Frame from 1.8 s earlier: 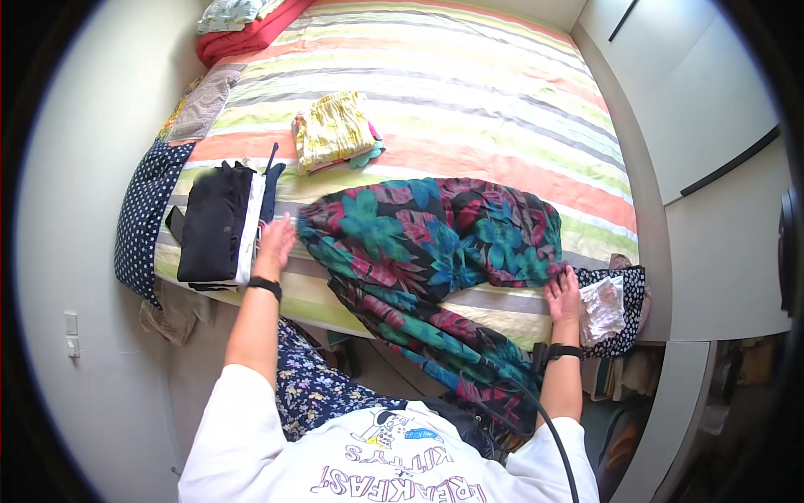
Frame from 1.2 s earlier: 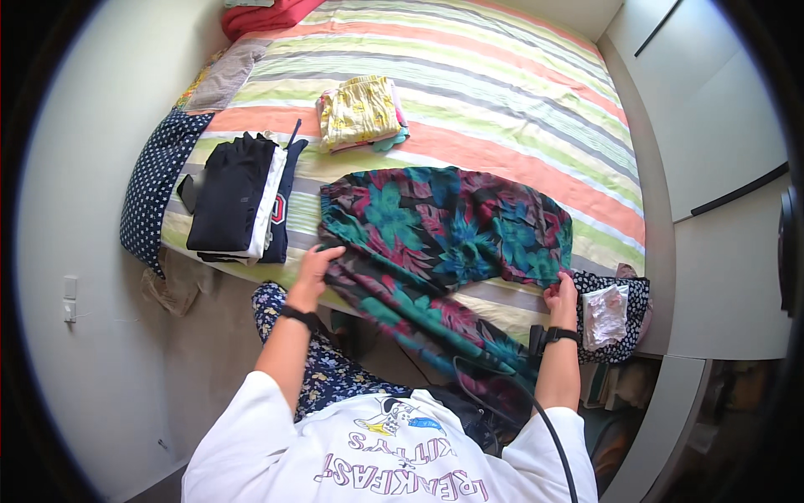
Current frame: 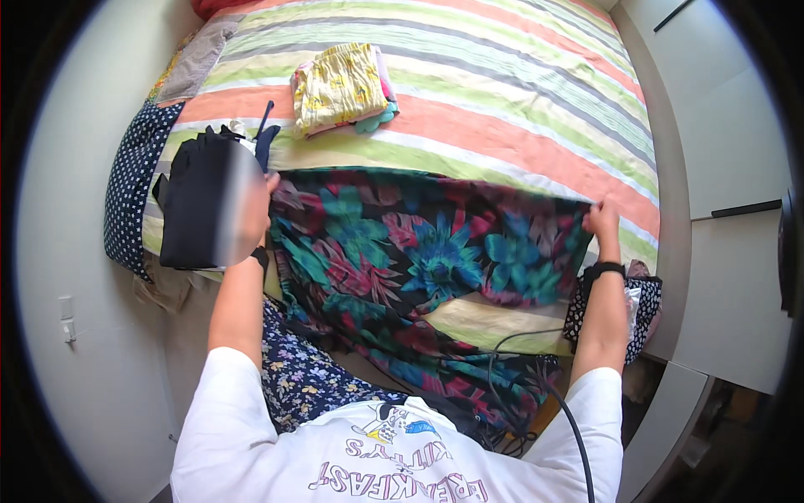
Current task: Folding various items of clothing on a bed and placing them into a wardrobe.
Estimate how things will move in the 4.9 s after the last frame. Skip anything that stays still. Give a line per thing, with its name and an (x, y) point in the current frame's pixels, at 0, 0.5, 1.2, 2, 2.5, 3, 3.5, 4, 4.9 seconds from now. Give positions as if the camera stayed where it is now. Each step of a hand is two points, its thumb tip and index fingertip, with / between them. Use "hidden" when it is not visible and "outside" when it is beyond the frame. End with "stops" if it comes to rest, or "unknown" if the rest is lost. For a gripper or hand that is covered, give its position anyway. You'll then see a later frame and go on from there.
teal and magenta floral pants: (427, 258) (419, 250) (435, 248) (431, 251) (428, 249) (428, 249) (428, 249) (424, 253) (404, 320)
left hand: (282, 174)/(280, 174) (283, 168)/(273, 168) (356, 222)/(346, 194) stops
right hand: (595, 205)/(594, 208) (562, 191)/(577, 180) (582, 221)/(592, 213) (563, 158)/(575, 150) (545, 187)/(553, 171) (468, 231)/(466, 205) (601, 349)/(610, 342) (535, 411)/(519, 406) (625, 418)/(631, 401)

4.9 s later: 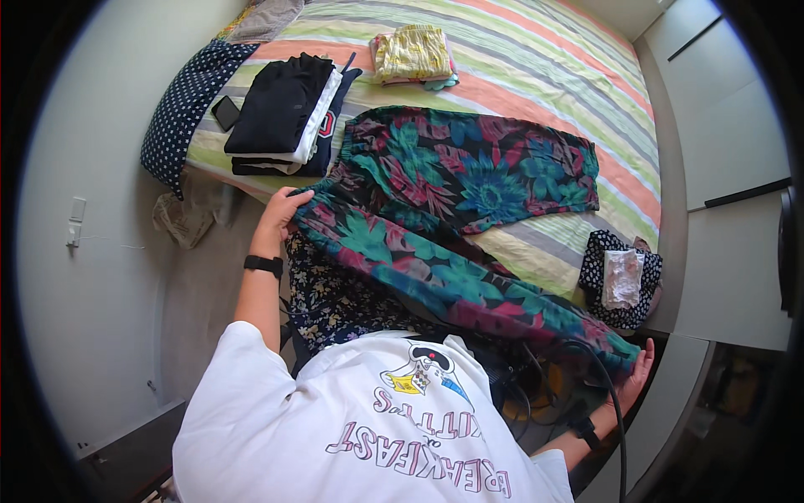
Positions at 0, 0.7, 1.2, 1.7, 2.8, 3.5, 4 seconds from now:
teal and magenta floral pants: (459, 220) (468, 220) (491, 168) (477, 166) stops
left hand: (312, 191)/(308, 191) (284, 190)/(294, 180) (317, 131)/(326, 125) (403, 186)/(397, 179) (435, 179)/(428, 159) (440, 164)/(436, 141) (437, 165)/(434, 140)
right hand: (641, 351)/(645, 338) (644, 341)/(641, 331) (654, 177)/(646, 169) (598, 203)/(595, 205) (494, 179)/(499, 162) (478, 172)/(476, 153) (520, 162)/(519, 142)

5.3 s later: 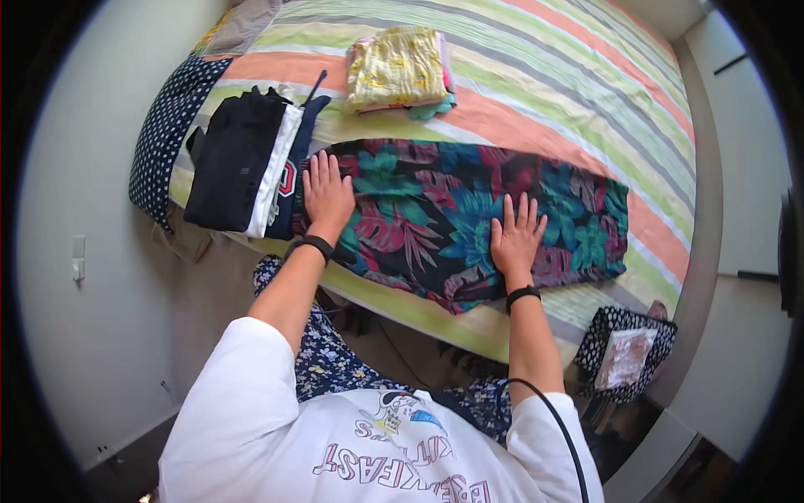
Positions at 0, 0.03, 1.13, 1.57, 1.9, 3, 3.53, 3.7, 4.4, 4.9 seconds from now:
teal and magenta floral pants: (459, 220) (459, 220) (459, 220) (459, 220) (478, 227) (440, 220) (440, 220) (440, 220) (435, 213) (442, 210)
left hand: (356, 180)/(343, 156) (361, 181)/(346, 157) (424, 227)/(421, 195) (418, 227)/(415, 195) (420, 227)/(417, 195) (424, 226)/(419, 194) (426, 226)/(422, 194) (425, 225)/(419, 204) (449, 230)/(431, 222) (445, 212)/(435, 214)
right hand: (499, 222)/(512, 198) (499, 222)/(512, 198) (579, 182)/(589, 168) (511, 234)/(516, 209) (618, 260)/(630, 265) (468, 275)/(469, 245) (508, 251)/(520, 226) stops

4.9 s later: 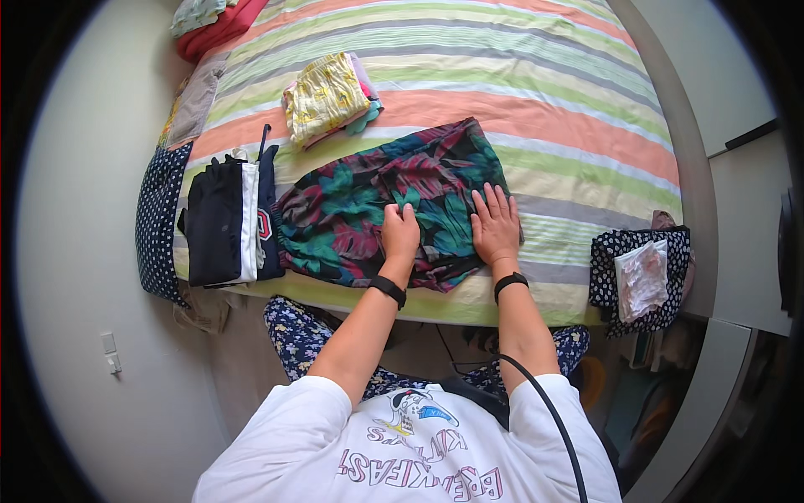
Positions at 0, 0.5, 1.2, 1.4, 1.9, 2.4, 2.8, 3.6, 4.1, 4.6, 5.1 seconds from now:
teal and magenta floral pants: (402, 204) (399, 205) (398, 203) (403, 206) (403, 206) (403, 206) (403, 206) (379, 217) (338, 226) (340, 224) (399, 246)
left hand: (407, 205)/(401, 211) (399, 212)/(391, 214) (393, 198)/(384, 209) (406, 189)/(399, 188) (407, 212)/(390, 189) (438, 203)/(428, 175) (434, 201)/(417, 171) (412, 229)/(421, 214) (349, 274)/(363, 258) (342, 257)/(352, 258) (421, 322)/(414, 334)

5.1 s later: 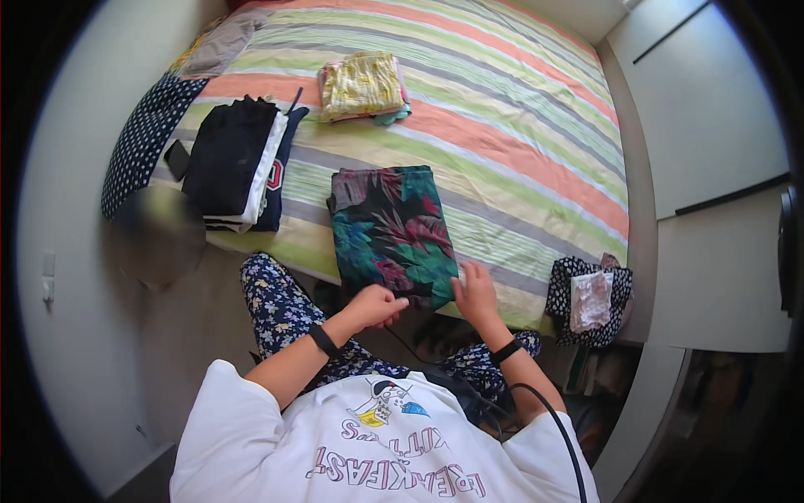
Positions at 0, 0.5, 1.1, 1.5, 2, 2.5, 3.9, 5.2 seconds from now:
teal and magenta floral pants: (392, 236) (385, 232) (385, 232) (385, 232) (380, 230) (393, 230) (600, 287) (591, 295)
small folded white-pink garment: (590, 301) (590, 301) (590, 301) (592, 303) (593, 290) (515, 196) (508, 196) (508, 196)
left hand: (409, 303)/(398, 315) (376, 245)/(371, 216) (374, 241)/(372, 212) (369, 239)/(366, 210) (338, 226)/(332, 231) (357, 241)/(357, 244) (597, 234)/(589, 227) (386, 231)/(374, 210)
right hand: (455, 281)/(463, 264) (391, 224)/(388, 202) (453, 280)/(454, 262) (590, 318)/(598, 325) (589, 294)/(592, 295) (531, 215)/(513, 219) (591, 323)/(593, 320) (569, 257)/(575, 252)

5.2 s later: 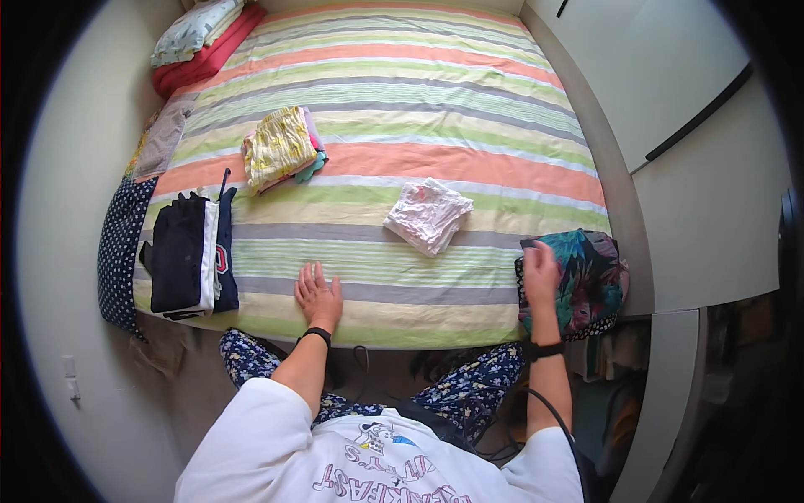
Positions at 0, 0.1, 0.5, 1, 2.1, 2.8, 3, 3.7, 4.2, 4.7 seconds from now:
small folded white-pink garment: (428, 215) (428, 215) (432, 208) (593, 234) (580, 275) stops
left hand: (336, 279)/(319, 263) (339, 279)/(322, 261) (338, 281)/(321, 263) (335, 281)/(319, 262) (343, 280)/(324, 262) (343, 298)/(323, 275) (343, 300)/(322, 277) (330, 292)/(319, 288) (256, 374)/(263, 383) (198, 327)/(206, 333)
right hand: (531, 254)/(538, 245) (492, 238)/(492, 239) (441, 214)/(442, 208) (598, 243)/(601, 234) (433, 282)/(450, 256) (432, 297)/(449, 268) (432, 299)/(449, 270) (444, 307)/(454, 293) (496, 320)/(502, 319) (394, 311)/(407, 302)

